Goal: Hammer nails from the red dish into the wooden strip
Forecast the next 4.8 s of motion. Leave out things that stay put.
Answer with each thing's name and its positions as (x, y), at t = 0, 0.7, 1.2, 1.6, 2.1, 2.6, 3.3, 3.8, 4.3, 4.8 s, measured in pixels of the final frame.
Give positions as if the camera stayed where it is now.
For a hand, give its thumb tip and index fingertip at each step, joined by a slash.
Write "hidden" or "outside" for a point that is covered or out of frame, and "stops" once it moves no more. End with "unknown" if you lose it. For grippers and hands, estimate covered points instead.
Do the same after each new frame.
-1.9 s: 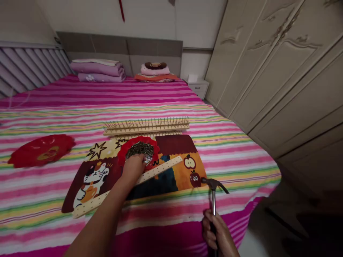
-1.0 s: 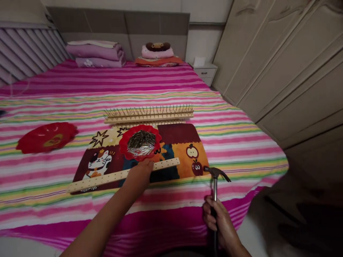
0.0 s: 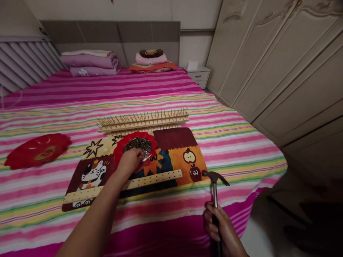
claw hammer with black grip: (215, 201) (215, 201) (215, 202) (215, 202) (216, 203) (206, 191) (213, 209) stops
small steel nail: hidden (137, 151) (171, 164) (176, 165) (178, 170) (180, 171) hidden hidden hidden hidden
small steel nail: hidden hidden hidden hidden hidden hidden hidden hidden (167, 170) (174, 172)
left hand: (142, 156)/(143, 159) (138, 152)/(136, 148) (172, 167)/(171, 165) (179, 166)/(175, 165) (179, 168)/(178, 169) (179, 170)/(179, 171) (149, 158)/(151, 156) (143, 155)/(144, 159) (171, 169)/(165, 169) (175, 170)/(173, 171)
right hand: (208, 203)/(208, 207) (208, 203)/(208, 205) (208, 203)/(209, 207) (209, 201)/(208, 206) (208, 202)/(208, 207) (211, 200)/(203, 181) (214, 218)/(211, 205) (213, 214)/(211, 206) (213, 213)/(209, 205) (214, 212)/(208, 203)

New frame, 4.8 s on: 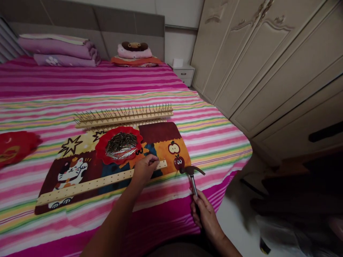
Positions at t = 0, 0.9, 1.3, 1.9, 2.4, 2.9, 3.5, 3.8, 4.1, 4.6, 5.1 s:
claw hammer with black grip: (195, 191) (178, 176) (183, 176) (176, 177) (195, 185) stops
small steel nail: hidden hidden hidden hidden hidden hidden hidden (129, 146) (134, 152) (156, 165) (162, 164)
left hand: (159, 161)/(158, 162) (158, 163)/(158, 166) (156, 164)/(158, 165) (157, 163)/(157, 167) (138, 154)/(141, 153) (131, 151)/(132, 152) (131, 150)/(131, 152) (129, 146)/(129, 149) (134, 151)/(132, 148) (155, 167)/(155, 165) (162, 164)/(162, 164)
right hand: (194, 193)/(191, 188) (179, 182)/(173, 173) (185, 182)/(179, 172) (177, 183)/(171, 173) (194, 188)/(192, 183) (193, 186)/(190, 184) (193, 186)/(190, 183) (194, 185)/(190, 182) (194, 185)/(190, 180) (195, 186)/(190, 182) (195, 185)/(190, 183)

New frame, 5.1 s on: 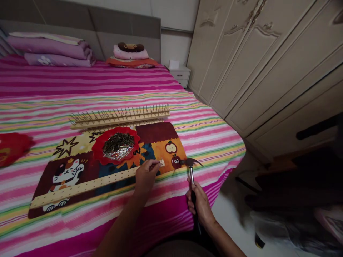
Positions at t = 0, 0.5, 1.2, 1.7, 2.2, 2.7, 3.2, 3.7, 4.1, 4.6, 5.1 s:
claw hammer with black grip: (192, 184) (193, 184) (192, 184) (191, 185) (181, 181) (191, 184) (190, 183) (191, 184) (191, 184) (191, 184) (189, 183)
small steel nail: hidden hidden hidden hidden hidden hidden hidden (124, 152) (152, 165) (156, 165) (158, 165)
left hand: (159, 163)/(160, 164) (162, 163)/(163, 163) (162, 163)/(163, 163) (162, 164)/(163, 165) (161, 165)/(162, 165) (144, 163)/(147, 162) (122, 153)/(124, 154) (125, 150)/(125, 151) (153, 166)/(152, 165) (156, 163)/(156, 163) (157, 166)/(158, 167)
right hand: (192, 183)/(187, 182) (192, 183)/(187, 180) (192, 183)/(187, 180) (190, 186)/(185, 183) (183, 186)/(175, 177) (190, 185)/(186, 183) (189, 184)/(186, 181) (190, 183)/(186, 181) (190, 183)/(186, 180) (191, 183)/(186, 181) (188, 186)/(183, 180)

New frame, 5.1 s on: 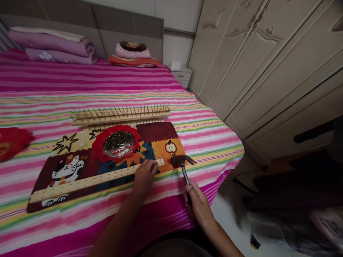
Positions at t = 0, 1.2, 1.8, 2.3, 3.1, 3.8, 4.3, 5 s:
small steel nail: hidden hidden hidden (128, 149) hidden hidden (144, 163) (146, 174)
left hand: (156, 165)/(158, 165) (127, 149)/(128, 151) (129, 148)/(131, 151) (127, 143)/(126, 146) (138, 154)/(138, 154) (136, 158)/(138, 158) (145, 169)/(141, 173) (146, 178)/(145, 174)
right hand: (187, 185)/(181, 179) (189, 179)/(186, 177) stops

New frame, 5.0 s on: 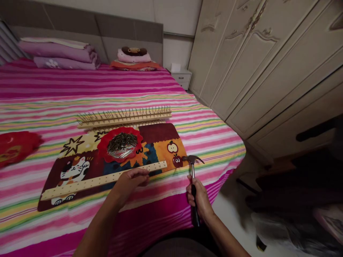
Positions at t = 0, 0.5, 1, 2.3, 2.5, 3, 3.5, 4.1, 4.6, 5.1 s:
claw hammer with black grip: (193, 181) (193, 182) (193, 181) (178, 181) (176, 181) (189, 174) (190, 179) stops
small steel nail: (149, 173) (153, 166) (155, 166) (156, 168) (157, 168) hidden hidden hidden hidden hidden
left hand: (150, 177)/(148, 173) (153, 165)/(152, 165) (156, 164)/(154, 163) (154, 168)/(157, 169) (155, 168)/(157, 169) (155, 168)/(157, 169) (126, 153)/(128, 155) (127, 153)/(129, 154) (128, 153)/(128, 154) (148, 162)/(147, 161)
right hand: (193, 177)/(188, 176) (193, 178)/(188, 177) (193, 178)/(189, 177) (180, 187)/(173, 184) (177, 186)/(171, 181) (188, 178)/(183, 174) (189, 178)/(185, 178) stops

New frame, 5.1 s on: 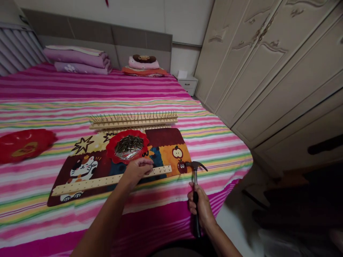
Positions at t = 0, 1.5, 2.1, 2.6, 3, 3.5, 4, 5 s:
claw hammer with black grip: (196, 188) (188, 176) (194, 185) stops
small steel nail: (153, 166) (160, 168) hidden hidden hidden hidden hidden hidden
small steel nail: hidden hidden hidden (134, 151) (151, 167) (154, 167) (154, 167) (151, 164)
left hand: (155, 166)/(153, 165) (158, 168)/(160, 169) (131, 156)/(131, 156) (133, 151)/(133, 153) (152, 167)/(150, 167) (154, 166)/(153, 166) (153, 167)/(153, 167) (151, 165)/(150, 162)
right hand: (195, 184)/(190, 183) (189, 180)/(183, 177) (193, 183)/(188, 183) stops

